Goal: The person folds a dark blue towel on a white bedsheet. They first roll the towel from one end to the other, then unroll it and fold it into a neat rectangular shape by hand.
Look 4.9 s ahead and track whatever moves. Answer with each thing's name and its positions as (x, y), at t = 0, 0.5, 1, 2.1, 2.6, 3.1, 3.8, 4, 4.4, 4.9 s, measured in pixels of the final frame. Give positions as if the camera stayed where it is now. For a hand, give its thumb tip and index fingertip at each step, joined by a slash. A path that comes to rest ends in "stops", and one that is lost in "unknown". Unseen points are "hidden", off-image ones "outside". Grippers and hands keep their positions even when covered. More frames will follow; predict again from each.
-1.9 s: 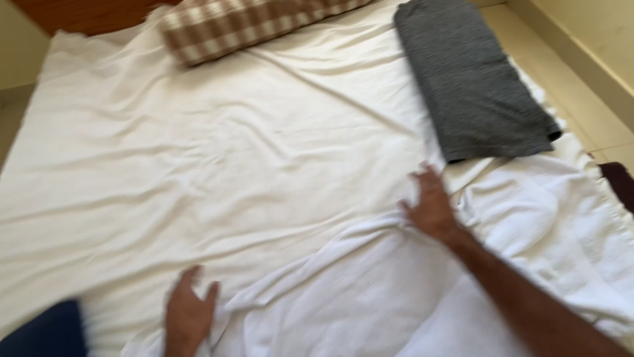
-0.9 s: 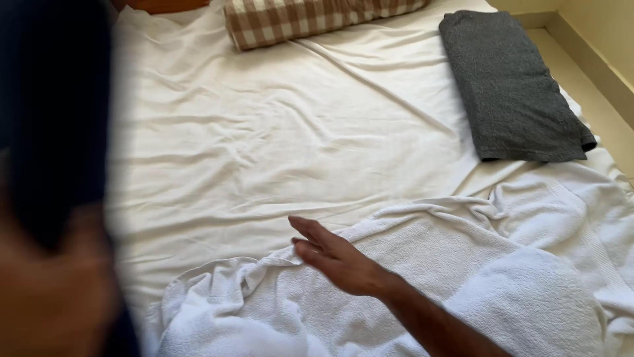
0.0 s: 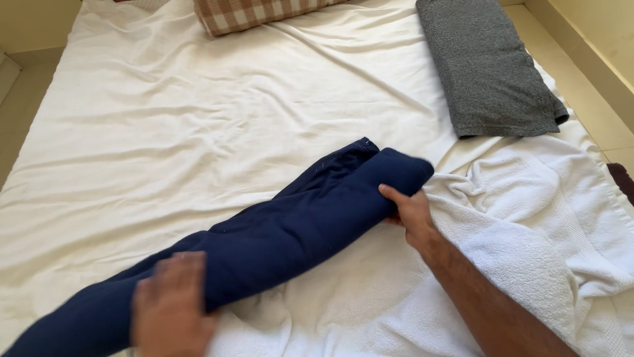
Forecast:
dark blue towel: (243, 250) (275, 181) (349, 186) (355, 186) (357, 187) (363, 186) (359, 187) (355, 175) (348, 110) (339, 183)
left hand: (218, 312)/(195, 250) (137, 242)/(126, 228) (255, 246)/(234, 221) (232, 235)/(192, 209) (235, 235)/(200, 213) (219, 199)/(192, 200) (218, 199)/(214, 208) (197, 184)/(198, 183) (187, 178)/(175, 183) (233, 248)/(220, 222)
right hand: (383, 186)/(391, 182) (401, 129)/(414, 121) (485, 172)/(478, 180) (454, 176)/(448, 146) (459, 179)/(452, 152) (469, 145)/(499, 123) (477, 137)/(515, 119) (492, 124)/(526, 107) (487, 118)/(509, 98) (493, 183)/(513, 161)

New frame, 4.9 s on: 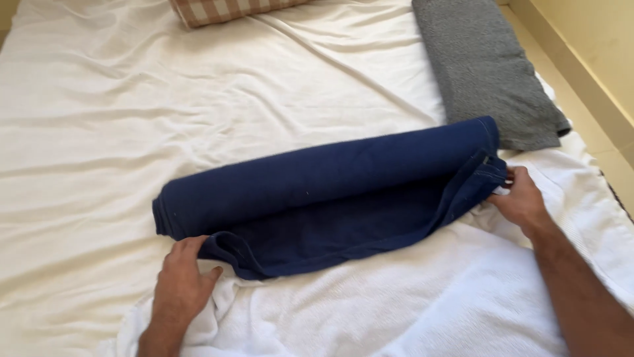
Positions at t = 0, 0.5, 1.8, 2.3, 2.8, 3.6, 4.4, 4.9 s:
dark blue towel: (332, 196) (333, 199) (338, 238) (334, 262) (336, 245) (331, 223) (342, 220) (352, 257)
left hand: (217, 269)/(203, 239) (218, 271)/(211, 256) (136, 353)/(144, 332) (249, 300)/(241, 302) (251, 253)/(242, 239) (261, 255)/(239, 231) (193, 272)/(174, 273) (108, 339)/(103, 324)
right hand: (486, 196)/(506, 174) (467, 213)/(438, 182) (541, 238)/(533, 221) (462, 243)/(470, 239) (427, 213)/(427, 189) (426, 217)/(431, 189) (491, 186)/(508, 188) (577, 208)/(586, 206)

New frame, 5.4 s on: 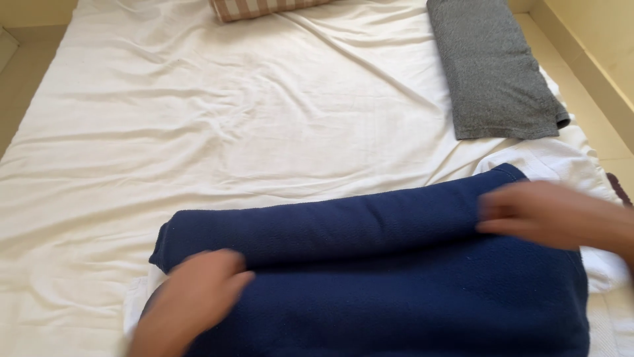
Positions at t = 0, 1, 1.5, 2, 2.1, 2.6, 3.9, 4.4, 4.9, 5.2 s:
dark blue towel: (362, 273) (346, 222) (351, 219) (345, 222) (346, 222) (351, 231) (355, 235) (353, 230) (355, 230) (359, 230)
left hand: (245, 276)/(229, 276) (290, 230)/(272, 206) (286, 226)/(257, 199) (214, 223)/(185, 212) (209, 219)/(184, 206) (174, 231)/(173, 226) (272, 209)/(253, 180) (284, 225)/(268, 199) (276, 221)/(251, 197) (247, 213)/(213, 199)
right hand: (496, 232)/(504, 227) (416, 203)/(420, 184) (432, 191)/(438, 177) (485, 174)/(498, 166) (484, 172)/(498, 166) (530, 179)/(535, 165) (443, 188)/(445, 161) (433, 212)/(431, 183) (452, 189)/(459, 168) (476, 176)/(494, 160)

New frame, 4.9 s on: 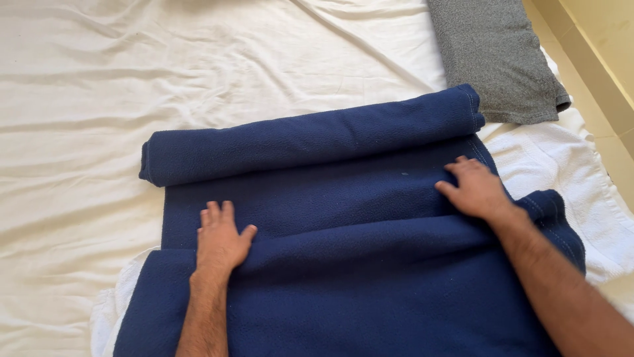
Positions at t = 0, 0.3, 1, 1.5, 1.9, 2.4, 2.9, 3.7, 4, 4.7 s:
dark blue towel: (339, 233) (343, 232) (343, 236) (352, 266) (345, 257) (343, 251) (338, 227) (343, 233) (347, 231) (359, 260)
left hand: (253, 227)/(226, 201) (222, 218)/(183, 203) (148, 222)/(148, 205) (176, 271)/(170, 256) (266, 243)/(253, 245) (252, 212)/(242, 207) (273, 214)/(249, 175) (215, 224)/(171, 207) (198, 221)/(175, 203) (175, 260)/(174, 253)
right hand: (439, 187)/(447, 165) (464, 173)/(483, 155) (506, 166)/(508, 149) (539, 201)/(540, 191) (426, 203)/(420, 203) (426, 181)/(422, 173) (407, 201)/(407, 166) (465, 172)/(494, 159) (483, 156)/(494, 153) (535, 204)/(543, 189)

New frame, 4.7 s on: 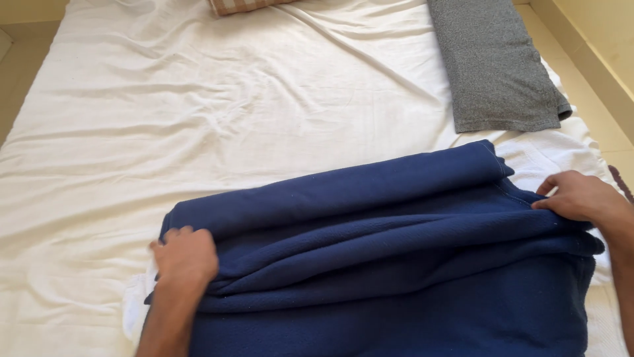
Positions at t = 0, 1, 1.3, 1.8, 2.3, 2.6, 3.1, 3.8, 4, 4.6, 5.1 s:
dark blue towel: (367, 256) (350, 238) (346, 228) (346, 227) (351, 225) (349, 223) (351, 229) (351, 232) (352, 227) (346, 204) (347, 205)
left hand: (198, 250)/(197, 244) (260, 201)/(252, 195) (269, 201)/(251, 172) (275, 216)/(261, 198) (242, 218)/(205, 207) (223, 218)/(188, 214) (200, 221)/(189, 208) (243, 224)/(238, 219) (249, 212)/(241, 205) (265, 193)/(244, 159) (274, 195)/(248, 156)
right hand: (535, 205)/(543, 192) (427, 173)/(423, 169) (415, 177)/(412, 152) (419, 194)/(418, 176) (467, 175)/(494, 161) (479, 163)/(491, 161) (515, 163)/(526, 163) (454, 186)/(444, 186) (434, 184)/(429, 182) (412, 169)/(412, 137) (408, 176)/(411, 134)

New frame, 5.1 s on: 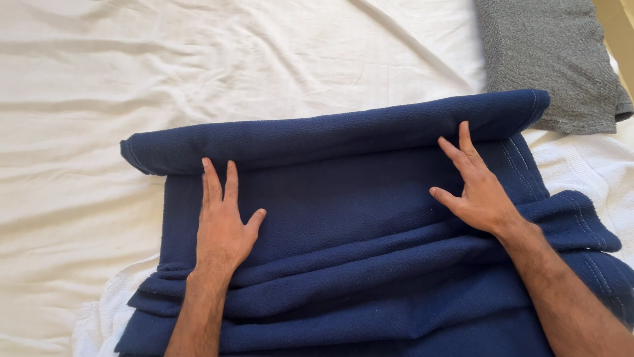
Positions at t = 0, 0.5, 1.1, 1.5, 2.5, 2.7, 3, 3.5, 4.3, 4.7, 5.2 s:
dark blue towel: (357, 233) (360, 242) (361, 227) (359, 226) (377, 268) (379, 277) (370, 282) (368, 264) (362, 232) (362, 228) (354, 232)
left hand: (262, 211)/(228, 161) (248, 210)/(228, 188) (275, 212)/(240, 161) (258, 220)/(224, 188) (155, 255)/(136, 241) (169, 298)/(146, 279) (221, 258)/(208, 256) (261, 230)/(253, 223) (269, 221)/(244, 189) (265, 222)/(236, 192) (206, 222)/(174, 203)
right hand: (434, 192)/(443, 138) (451, 185)/(455, 162) (439, 191)/(446, 148) (452, 189)/(465, 161) (585, 172)/(604, 176) (578, 216)/(604, 213) (542, 197)/(551, 183) (453, 209)/(447, 207) (443, 202)/(447, 169) (454, 193)/(463, 166) (502, 177)/(528, 161)

